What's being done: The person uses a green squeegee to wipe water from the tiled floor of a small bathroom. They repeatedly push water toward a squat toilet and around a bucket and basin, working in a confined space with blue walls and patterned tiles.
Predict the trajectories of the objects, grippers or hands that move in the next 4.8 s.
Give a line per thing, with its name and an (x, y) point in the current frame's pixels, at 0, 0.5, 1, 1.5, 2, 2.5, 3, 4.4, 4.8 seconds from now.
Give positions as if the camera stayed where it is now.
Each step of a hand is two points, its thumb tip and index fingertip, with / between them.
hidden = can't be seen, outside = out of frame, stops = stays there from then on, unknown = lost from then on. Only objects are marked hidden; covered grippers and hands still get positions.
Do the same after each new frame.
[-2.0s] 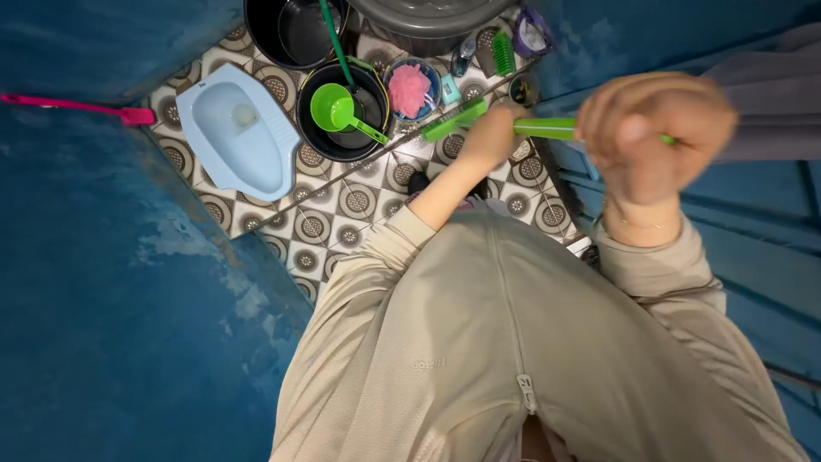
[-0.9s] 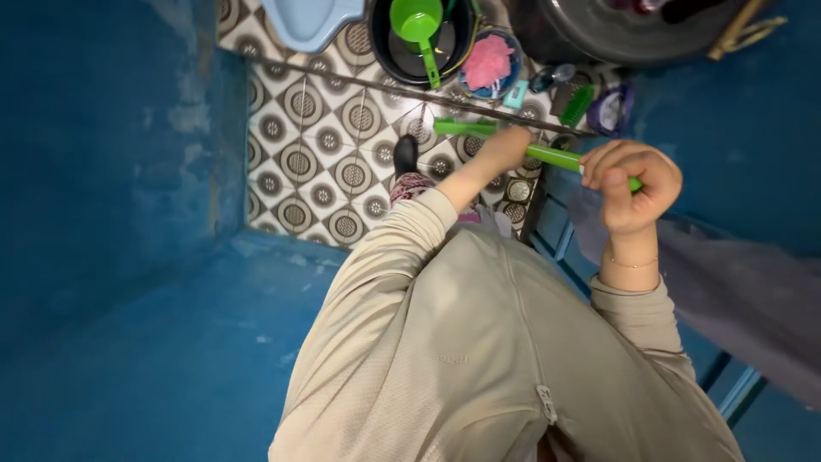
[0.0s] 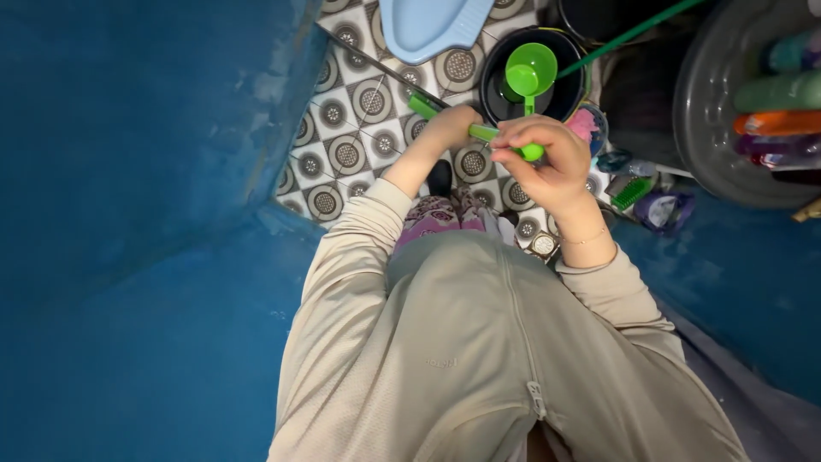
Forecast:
green long-handled squeegee brush: (472, 130) (386, 115) (421, 109) (567, 158) (646, 195) (534, 172) (420, 127) (584, 182) (503, 151)
left hand: (475, 140)/(477, 133) (398, 134)/(404, 127) (430, 120)/(437, 117) (559, 167)/(574, 159) (638, 197)/(647, 193) (534, 176)/(548, 167) (426, 130)/(439, 123) (577, 190)/(581, 182) (499, 160)/(504, 149)
right hand: (492, 153)/(511, 143) (365, 127)/(379, 104) (439, 87)/(457, 114) (621, 146)/(636, 182) (737, 207)/(744, 257) (594, 181)/(604, 229) (456, 146)/(470, 176) (657, 206)/(674, 255) (560, 162)/(568, 206)

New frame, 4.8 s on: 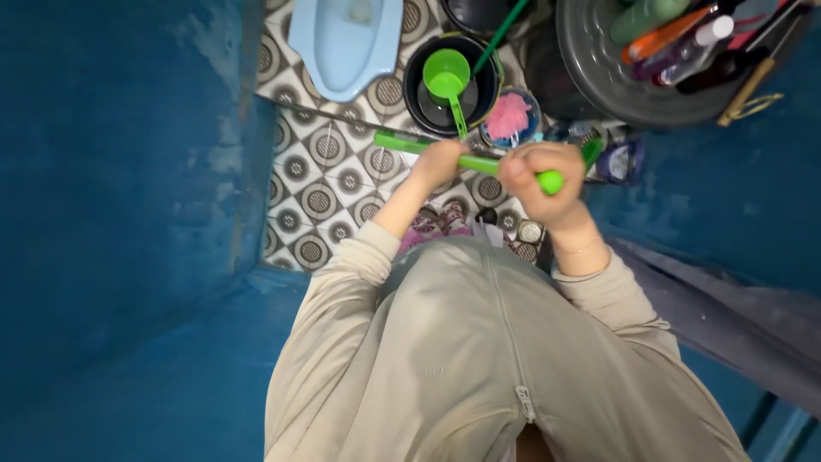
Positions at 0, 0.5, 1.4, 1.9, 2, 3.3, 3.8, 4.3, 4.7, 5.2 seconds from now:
green long-handled squeegee brush: (462, 160) (479, 140) (587, 168) (484, 135) (452, 127) (578, 155) (464, 133) (460, 128) (559, 146) (613, 158)
left hand: (464, 170)/(466, 160) (474, 150)/(480, 141) (579, 180)/(585, 173) (481, 146)/(484, 139) (453, 138)/(454, 133) (577, 168)/(579, 159) (470, 141)/(466, 137) (464, 136)/(462, 133) (554, 157)/(553, 153) (604, 171)/(609, 162)
right hand: (508, 154)/(528, 194) (553, 128)/(561, 168) (647, 165)/(665, 197) (563, 111)/(592, 153) (518, 101)/(546, 141) (633, 130)/(659, 177) (521, 93)/(550, 140) (546, 86)/(562, 121) (681, 103)/(692, 167) (713, 127)/(746, 190)

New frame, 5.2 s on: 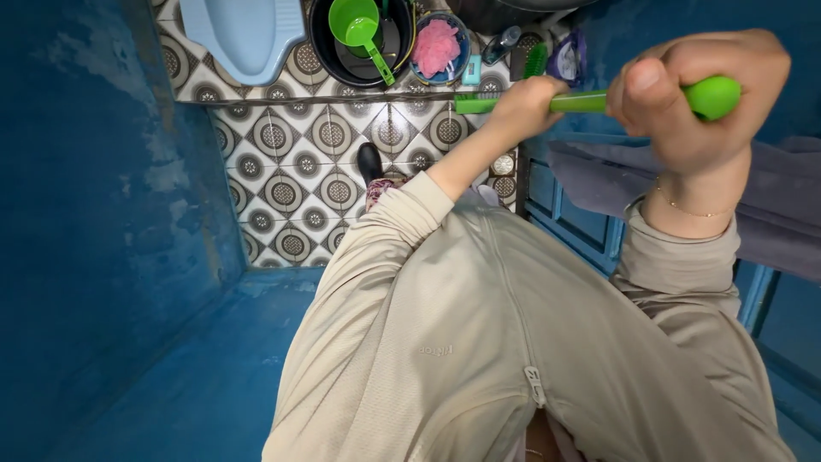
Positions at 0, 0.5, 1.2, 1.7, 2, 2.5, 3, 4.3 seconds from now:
green long-handled squeegee brush: (555, 103) (398, 104) (410, 115) (486, 128) (427, 114) (297, 99) (384, 102) (350, 73)
left hand: (559, 110)/(562, 99) (408, 104)/(411, 100) (424, 117)/(426, 112) (504, 132)/(500, 127) (449, 114)/(446, 110) (319, 95)/(324, 91) (414, 98)/(410, 88) (365, 70)/(367, 58)
right hand: (635, 66)/(685, 129) (456, 40)/(481, 82) (509, 55)/(512, 85) (621, 81)/(610, 124) (550, 49)/(538, 104) (360, 62)/(367, 88) (529, 81)/(515, 75) (451, 91)/(466, 72)

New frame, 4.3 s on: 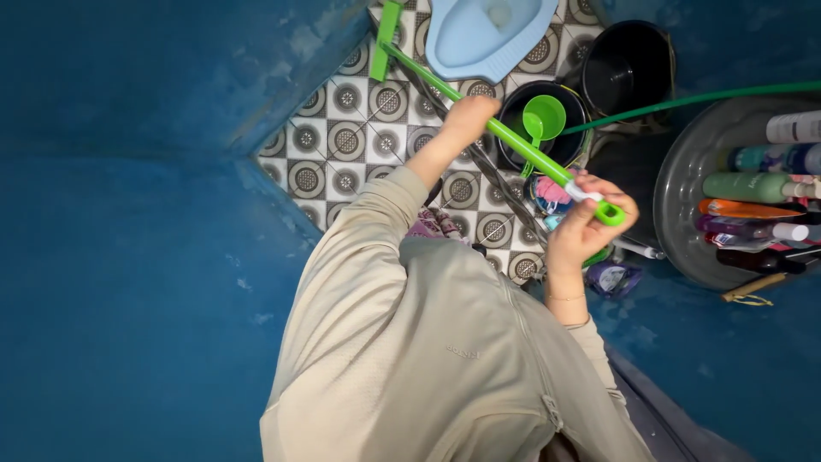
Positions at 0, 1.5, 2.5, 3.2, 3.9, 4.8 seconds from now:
green long-handled squeegee brush: (489, 122) (510, 192) (508, 179) (544, 213) (541, 181) (527, 169)
left hand: (483, 121)/(491, 114) (504, 197)/(507, 198) (507, 172)/(517, 174) (537, 209)/(542, 209) (533, 169)/(531, 175) (523, 157)/(521, 160)
right hand: (591, 202)/(608, 197) (651, 320)/(623, 301) (654, 296)/(641, 288) (709, 343)/(675, 333) (709, 298)/(665, 288) (651, 264)/(630, 262)

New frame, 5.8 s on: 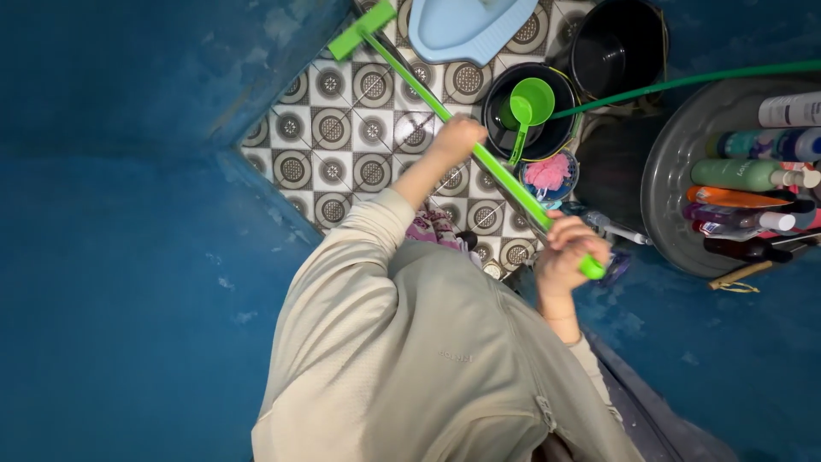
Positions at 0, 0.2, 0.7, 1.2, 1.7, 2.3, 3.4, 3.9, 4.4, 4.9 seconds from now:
green long-handled squeegee brush: (472, 145) (468, 127) (488, 154) (496, 166) (514, 160) (518, 171) (534, 151) (609, 123) (568, 145) (551, 176)
left hand: (479, 137)/(476, 142) (472, 117)/(471, 124) (491, 144)/(495, 148) (500, 152)/(504, 157) (523, 138)/(524, 132) (528, 157)/(517, 163) (534, 134)/(542, 131) (604, 104)/(610, 105) (570, 125)/(570, 128) (552, 153)/(555, 155)
right hand: (587, 246)/(573, 242) (569, 222)/(552, 222) (618, 253)/(594, 254) (615, 277)/(599, 273) (669, 265)/(638, 263) (708, 285)/(672, 286) (717, 252)/(691, 249) (790, 272)/(753, 270) (789, 253)/(753, 254) (788, 277)/(752, 281)

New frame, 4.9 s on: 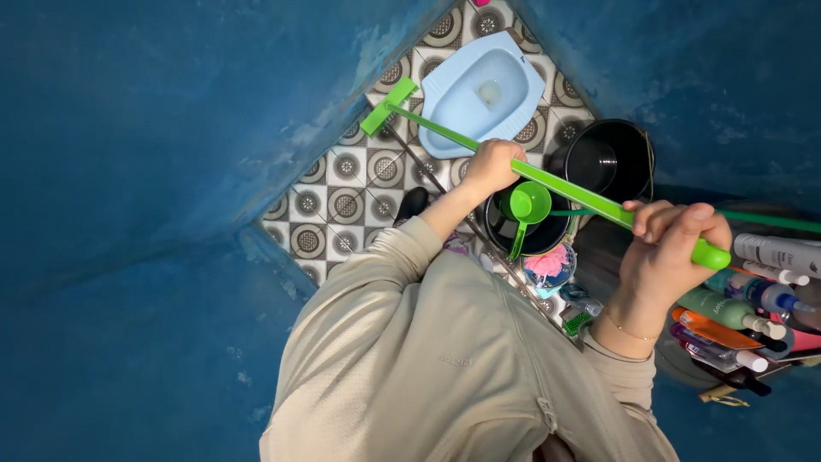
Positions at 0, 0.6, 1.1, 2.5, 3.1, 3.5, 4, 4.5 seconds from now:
green long-handled squeegee brush: (516, 166) (546, 141) (571, 135) (514, 160) (575, 149) (541, 167) (506, 203) (482, 239)
left hand: (515, 165)/(518, 166) (544, 143)/(551, 144) (569, 136)/(575, 140) (521, 155)/(522, 156) (578, 148)/(581, 150) (542, 163)/(547, 163) (511, 197)/(512, 198) (491, 233)/(493, 233)
right hand: (706, 211)/(680, 227) (718, 211)/(694, 218) (743, 214)/(713, 223) (693, 213)/(664, 227) (745, 247)/(712, 253) (731, 234)/(703, 242) (693, 255)/(669, 278) (659, 315)/(634, 330)

